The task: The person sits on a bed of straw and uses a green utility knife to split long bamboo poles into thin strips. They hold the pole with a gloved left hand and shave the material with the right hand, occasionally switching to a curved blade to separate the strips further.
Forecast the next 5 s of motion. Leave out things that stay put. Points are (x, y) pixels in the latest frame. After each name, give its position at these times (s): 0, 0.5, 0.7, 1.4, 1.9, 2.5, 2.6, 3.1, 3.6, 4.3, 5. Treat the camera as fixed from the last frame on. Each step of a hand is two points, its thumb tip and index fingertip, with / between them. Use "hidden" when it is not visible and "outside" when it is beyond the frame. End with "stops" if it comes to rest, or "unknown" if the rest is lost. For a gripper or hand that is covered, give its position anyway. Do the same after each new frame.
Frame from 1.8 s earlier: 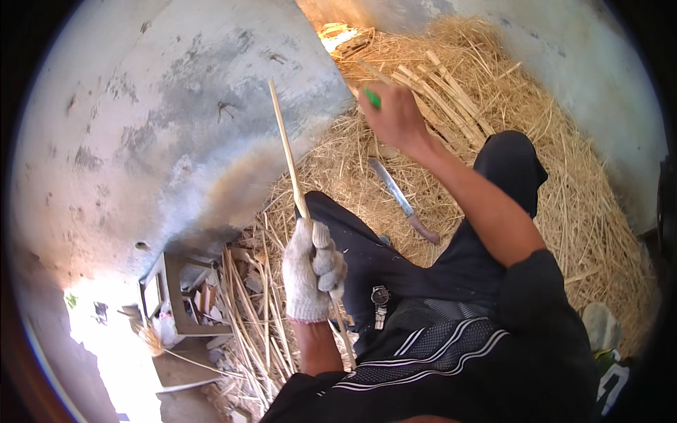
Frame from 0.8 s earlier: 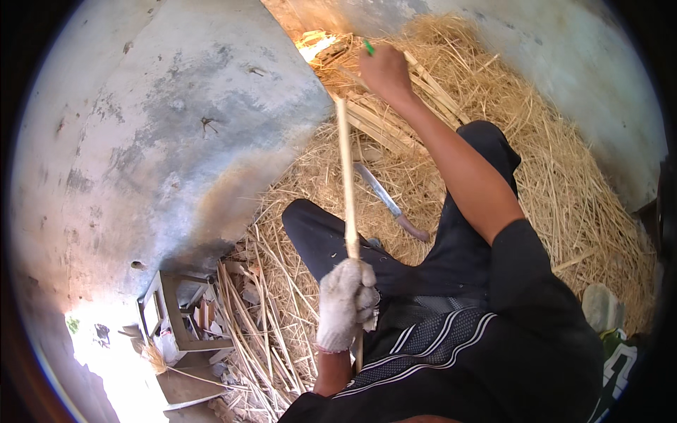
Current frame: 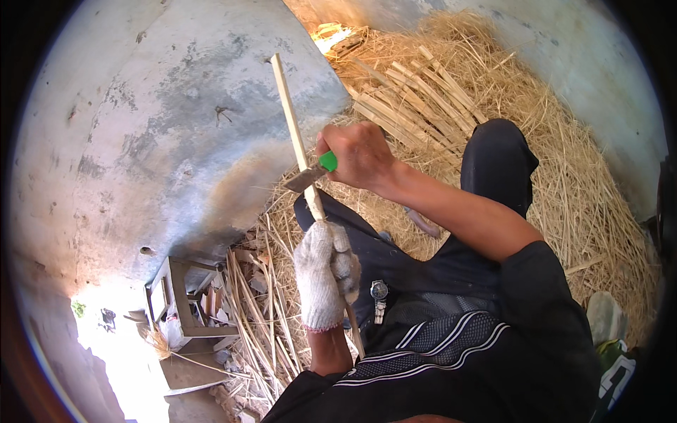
bamboo strip: (315, 204) (328, 218) (315, 192) (337, 210) (353, 229) (324, 204) (317, 199) (308, 193) (303, 202) (315, 201) (343, 235)
green utility knife: (329, 162) (365, 44) (340, 146) (349, 95) (379, 51) (351, 126) (344, 148) (320, 152) (305, 59) (324, 134) (358, 44)
left hand: (319, 224)/(338, 244) (327, 238)/(347, 260) (312, 211)/(336, 232) (329, 230)/(341, 261) (350, 252)/(367, 280) (315, 210)/(346, 225) (304, 207)/(339, 224) (309, 203)/(336, 222) (302, 217)/(328, 241) (309, 209)/(339, 228) (339, 247)/(360, 266)
right hand: (319, 155)/(326, 152) (353, 48)/(368, 63) (333, 139)/(340, 141) (347, 99)/(360, 109) (368, 55)/(379, 80) (322, 132)/(344, 143) (329, 151)/(337, 149) (314, 135)/(324, 138) (315, 65)/(321, 71) (315, 130)/(321, 128) (351, 52)/(361, 60)

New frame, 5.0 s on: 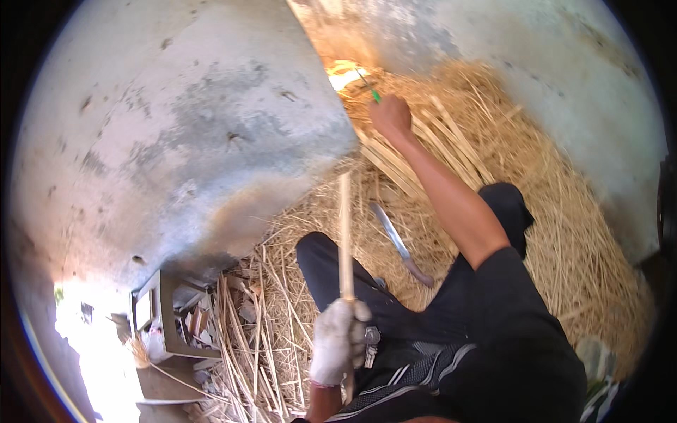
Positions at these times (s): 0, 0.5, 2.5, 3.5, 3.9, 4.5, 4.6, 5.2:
bamboo strip: (347, 288) (321, 263) (316, 193) (300, 197) (308, 203) (309, 203) (315, 208) (364, 247)
green utility knife: (376, 95) (323, 116) (336, 195) (318, 197) (329, 150) (322, 185) (322, 154) (401, 61)
left hand: (343, 299)/(361, 317) (320, 270)/(342, 280) (311, 202)/(338, 218) (297, 205)/(323, 220) (298, 209)/(326, 226) (300, 208)/(329, 228) (305, 216)/(336, 236) (355, 249)/(375, 270)
right hand: (368, 102)/(377, 111) (296, 125)/(322, 146) (321, 179)/(336, 190) (301, 191)/(314, 193) (320, 146)/(331, 163) (318, 174)/(322, 181) (322, 164)/(324, 171) (390, 62)/(396, 80)

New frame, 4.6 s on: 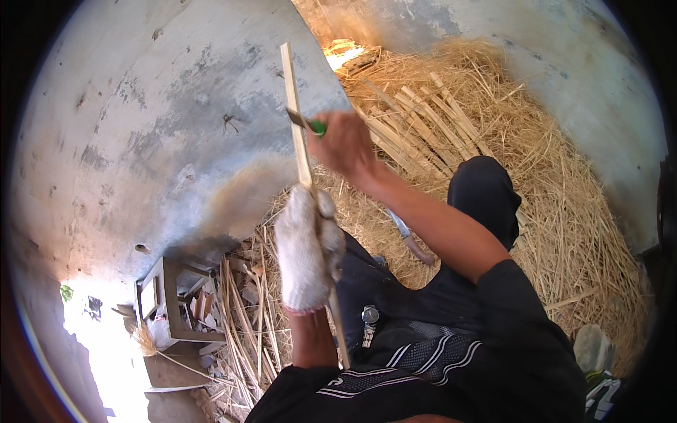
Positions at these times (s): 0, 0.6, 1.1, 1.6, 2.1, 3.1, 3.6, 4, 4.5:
bamboo strip: (306, 180) (359, 221) (332, 199) (322, 194) (304, 176) (337, 185) (315, 169) (362, 189) (346, 180)
green utility knife: (316, 127) (398, 33) (359, 98) (350, 136) (330, 178) (363, 92) (324, 147) (376, 73) (351, 105)
left hand: (296, 188)/(328, 208) (350, 222)/(371, 245) (325, 208)/(351, 223) (317, 203)/(343, 211) (299, 188)/(325, 200) (329, 190)/(357, 211) (310, 178)/(338, 196) (355, 195)/(378, 214) (343, 188)/(366, 207)
right hand: (316, 137)/(319, 144) (387, 34)/(393, 53) (320, 105)/(340, 127) (324, 136)/(340, 148) (317, 165)/(329, 173) (351, 89)/(356, 102) (321, 122)/(331, 141) (362, 67)/(364, 85) (344, 90)/(349, 107)

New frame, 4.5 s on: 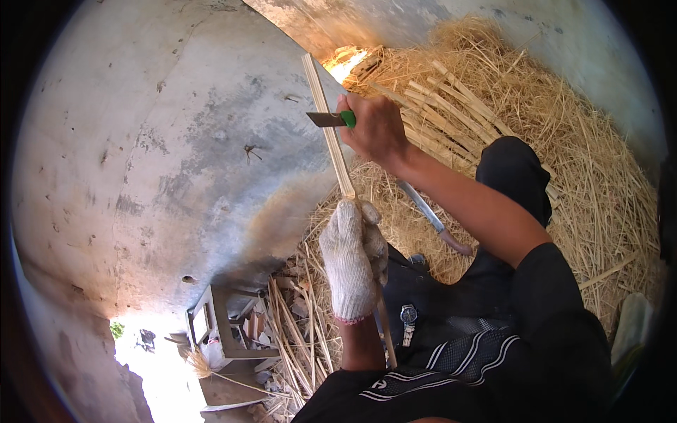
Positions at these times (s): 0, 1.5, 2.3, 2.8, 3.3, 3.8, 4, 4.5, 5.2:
bamboo strip: (349, 194) (317, 198) (398, 228) (330, 209) (304, 209) (307, 212) (297, 209) (298, 214) (310, 212)
green utility knife: (347, 119) (323, 157) (332, 93) (346, 108) (317, 152) (318, 150) (311, 184) (320, 200) (323, 175)
left hand: (346, 201)/(373, 215) (312, 204)/(342, 217) (388, 234)/(409, 254) (324, 218)/(353, 222) (300, 219)/(332, 222) (297, 221)/(333, 226) (285, 219)/(320, 224) (290, 216)/(321, 231) (304, 218)/(336, 234)
right hand: (336, 108)/(346, 121) (320, 145)/(328, 152) (334, 97)/(346, 114) (332, 113)/(350, 123) (302, 165)/(320, 171) (306, 163)/(327, 161) (310, 196)/(313, 183) (318, 204)/(318, 194) (322, 166)/(327, 164)

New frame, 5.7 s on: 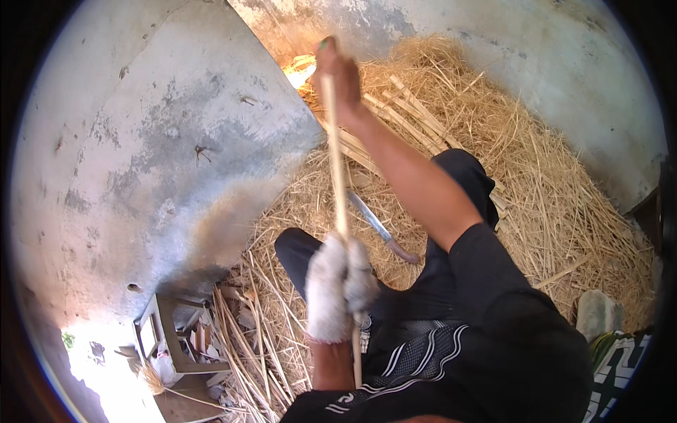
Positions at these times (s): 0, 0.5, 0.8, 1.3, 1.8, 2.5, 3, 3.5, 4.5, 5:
bamboo strip: (343, 231) (305, 211) (301, 214) (280, 206) (275, 201) (312, 194) (289, 209) (279, 205) (272, 187) (267, 190)
green utility knife: (325, 45) (332, 78) (311, 121) (300, 182) (292, 196) (311, 91) (311, 114) (314, 133) (294, 187) (288, 180)
left hand: (324, 229)/(355, 254) (296, 217)/(327, 227) (289, 219)/(321, 227) (286, 214)/(294, 216) (287, 217)/(290, 217) (330, 209)/(327, 212) (283, 217)/(301, 221) (281, 214)/(288, 215) (272, 207)/(290, 205) (274, 209)/(287, 209)
right hand: (321, 49)/(319, 56) (315, 80)/(323, 95) (284, 134)/(294, 139) (288, 190)/(300, 181) (281, 190)/(289, 183) (317, 88)/(324, 94) (297, 118)/(311, 124) (285, 135)/(305, 147) (283, 195)/(294, 182) (279, 173)/(291, 168)

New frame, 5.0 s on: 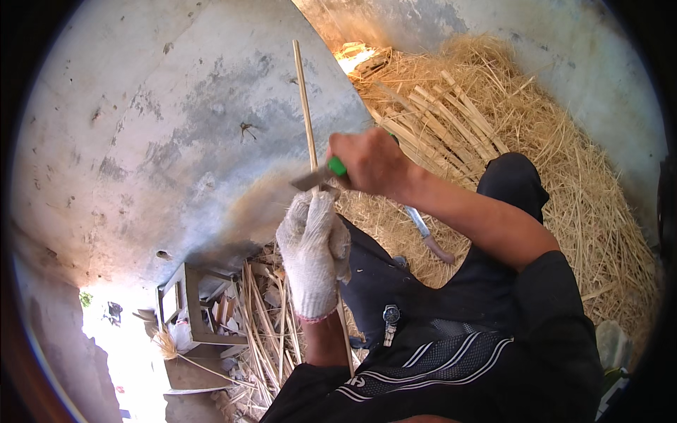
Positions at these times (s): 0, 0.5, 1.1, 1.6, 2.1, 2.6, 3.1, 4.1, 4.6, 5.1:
bamboo strip: (315, 174) (334, 188) (265, 181) (229, 184) (303, 124) (327, 94) (342, 93) (320, 122) (331, 128) (338, 156)
green utility knife: (335, 166) (389, 75) (408, 109) (404, 119) (381, 164) (388, 161) (396, 132) (379, 173) (390, 144) (362, 130)
left hand: (321, 193)/(334, 195) (345, 193)/(342, 185) (318, 169)/(323, 155) (216, 176)/(235, 162) (304, 142)/(311, 129) (365, 193)/(366, 182) (375, 200)/(382, 199) (326, 148)/(336, 141) (334, 169)/(351, 164) (350, 209)/(378, 234)
right hand: (327, 158)/(339, 154) (365, 60)/(361, 94) (391, 79)/(382, 100) (376, 113)/(377, 134) (350, 172)/(345, 178) (353, 156)/(352, 159) (360, 129)/(357, 128) (349, 177)/(355, 176) (365, 138)/(387, 142) (360, 101)/(373, 120)

